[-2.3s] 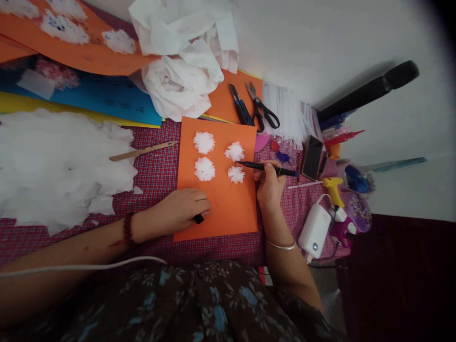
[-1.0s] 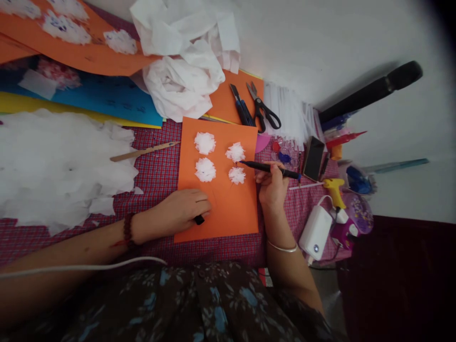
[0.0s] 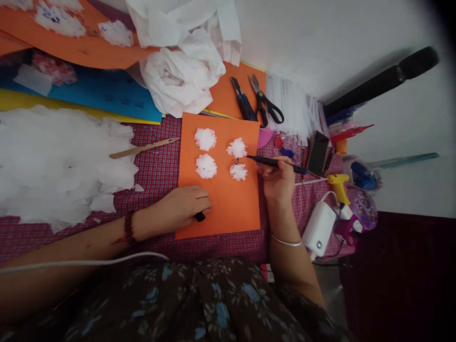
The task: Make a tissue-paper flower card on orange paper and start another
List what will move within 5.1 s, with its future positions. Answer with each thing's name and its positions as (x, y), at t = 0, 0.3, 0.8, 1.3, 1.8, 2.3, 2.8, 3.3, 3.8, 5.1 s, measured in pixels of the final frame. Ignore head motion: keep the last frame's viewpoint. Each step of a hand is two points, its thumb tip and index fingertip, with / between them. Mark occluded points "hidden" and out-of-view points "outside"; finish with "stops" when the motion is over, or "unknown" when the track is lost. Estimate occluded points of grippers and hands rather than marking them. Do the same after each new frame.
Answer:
black brush pen with blue end: (276, 163) (327, 168) (310, 164) (272, 164) (264, 163) (268, 161) (265, 163) (263, 163) (323, 164) (242, 161)
right hand: (281, 160)/(278, 161) (326, 162)/(326, 160) (309, 159)/(309, 159) (270, 162)/(270, 160) (258, 161)/(258, 159) (266, 159)/(265, 159) (262, 160)/(262, 160) (260, 158)/(260, 161) (323, 158)/(319, 160) (235, 156)/(234, 157)

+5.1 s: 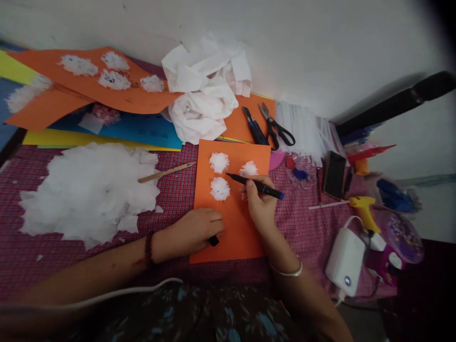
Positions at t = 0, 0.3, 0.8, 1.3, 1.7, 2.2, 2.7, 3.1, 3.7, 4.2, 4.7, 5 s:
black brush pen with blue end: (255, 185) (253, 185) (249, 186) (261, 191) (258, 190) (253, 191) (246, 187) (255, 184) (349, 199) (328, 184) (265, 181) (249, 179)
black pen cap: (213, 241) (213, 240) (213, 241) (212, 241) (209, 202) (209, 215) (210, 215) (209, 215) (217, 248) (213, 252) (216, 254) (216, 255)
left hand: (217, 231)/(219, 236) (216, 231)/(219, 236) (218, 231)/(219, 235) (216, 231)/(219, 236) (220, 200)/(228, 188) (215, 205)/(224, 197) (212, 206)/(226, 197) (212, 205)/(225, 197) (221, 235)/(228, 232) (220, 238)/(231, 237) (222, 245)/(232, 240) (223, 247)/(231, 240)
right hand: (248, 180)/(247, 181) (246, 181)/(245, 180) (241, 182)/(239, 183) (254, 187)/(255, 185) (252, 188)/(252, 184) (244, 189)/(245, 186) (241, 186)/(241, 184) (257, 182)/(257, 181) (354, 193)/(347, 193) (335, 180)/(335, 184) (265, 175)/(262, 178) (248, 174)/(247, 176)

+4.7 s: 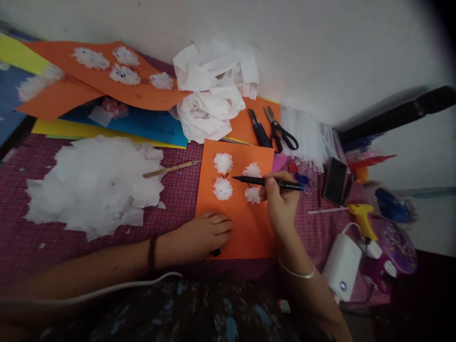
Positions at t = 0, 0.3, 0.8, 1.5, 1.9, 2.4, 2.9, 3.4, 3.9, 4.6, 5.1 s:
black brush pen with blue end: (268, 182) (252, 180) (251, 179) (278, 180) (275, 217) (263, 209) (263, 208) (261, 209) (272, 206) (334, 192) (326, 191)
black pen cap: (216, 252) (216, 253) (216, 253) (214, 252) (214, 255) (215, 266) (213, 267) stops
left hand: (222, 243)/(231, 239) (223, 245)/(231, 239) (224, 246)/(231, 238) (222, 245)/(231, 238) (221, 249)/(235, 241) (225, 262)/(227, 254) (226, 263)/(228, 255) (224, 262)/(228, 256) (224, 262)/(231, 255) (220, 254)/(232, 254) (220, 255)/(231, 255)
right hand: (269, 176)/(266, 180) (251, 174)/(251, 177) (249, 174)/(248, 177) (274, 175)/(270, 177) (277, 213)/(271, 210) (265, 204)/(265, 205) (264, 204)/(262, 206) (262, 204)/(262, 208) (277, 204)/(273, 202) (334, 191)/(338, 189) (324, 188)/(325, 186)

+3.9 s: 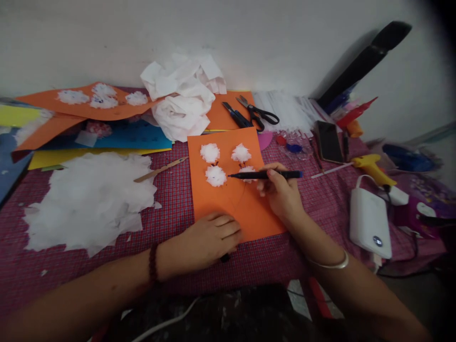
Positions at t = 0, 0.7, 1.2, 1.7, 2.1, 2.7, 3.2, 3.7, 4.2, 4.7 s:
black brush pen with blue end: (265, 175) (327, 148) (318, 150) (288, 162) (259, 182) (263, 180) (254, 186) (251, 186) (329, 151) (330, 154)
right hand: (268, 170)/(265, 171) (327, 147)/(329, 144) (315, 148)/(315, 145) (300, 154)/(293, 159) (262, 179)/(262, 179) (266, 176)/(264, 177) (254, 184)/(254, 183) (252, 184)/(252, 183) (331, 150)/(332, 146) (329, 148)/(328, 150)

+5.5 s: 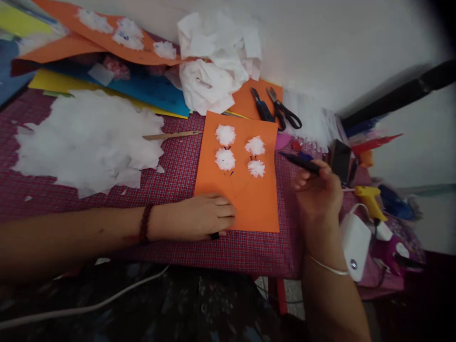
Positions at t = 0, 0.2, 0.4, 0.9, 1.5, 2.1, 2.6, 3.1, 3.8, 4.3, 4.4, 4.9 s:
black brush pen with blue end: (313, 168) (273, 177) (266, 179) (262, 180) (274, 190) (267, 192) (337, 184) (343, 167) (341, 171) (269, 185) (266, 186) (264, 184)
black pen cap: (214, 236) (216, 236) (217, 237) (217, 236) (214, 238) (215, 255) (211, 254) (211, 250) (214, 252) stops
left hand: (226, 232)/(231, 228) (228, 234)/(230, 229) (228, 234)/(230, 229) (229, 232)/(231, 231) (227, 236)/(234, 228) (227, 251)/(235, 241) (227, 249)/(235, 240) (225, 242)/(236, 239) (227, 249)/(237, 242) (228, 250)/(238, 241) (228, 250)/(237, 242) (229, 248)/(239, 246)
right hand: (320, 171)/(316, 165) (276, 176)/(273, 174) (263, 178)/(262, 176) (261, 178)/(262, 176) (273, 188)/(271, 184) (263, 191)/(262, 189) (367, 179)/(342, 180) (344, 165)/(345, 164) (342, 169)/(346, 168) (268, 185)/(268, 182) (266, 185)/(265, 182) (261, 183)/(261, 180)

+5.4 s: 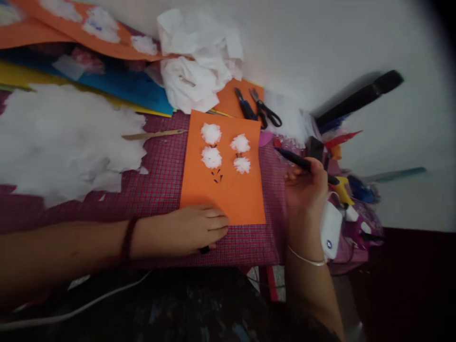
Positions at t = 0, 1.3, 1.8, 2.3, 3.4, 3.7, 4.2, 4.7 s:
black brush pen with blue end: (306, 165) (278, 169) (253, 180) (259, 178) (339, 159) (312, 157) (307, 157) (272, 182)
left hand: (217, 245)/(226, 236) (219, 243)/(227, 238) (219, 243)/(227, 237) (217, 243)/(226, 238) (214, 236)/(229, 233) (211, 234)/(226, 232) (215, 242)/(227, 233) (215, 244)/(228, 233)
right hand: (312, 164)/(306, 163) (279, 167)/(277, 167) (248, 177)/(249, 177) (256, 174)/(257, 176) (343, 153)/(337, 154) (317, 152)/(313, 153) (311, 149)/(307, 153) (272, 175)/(268, 177)

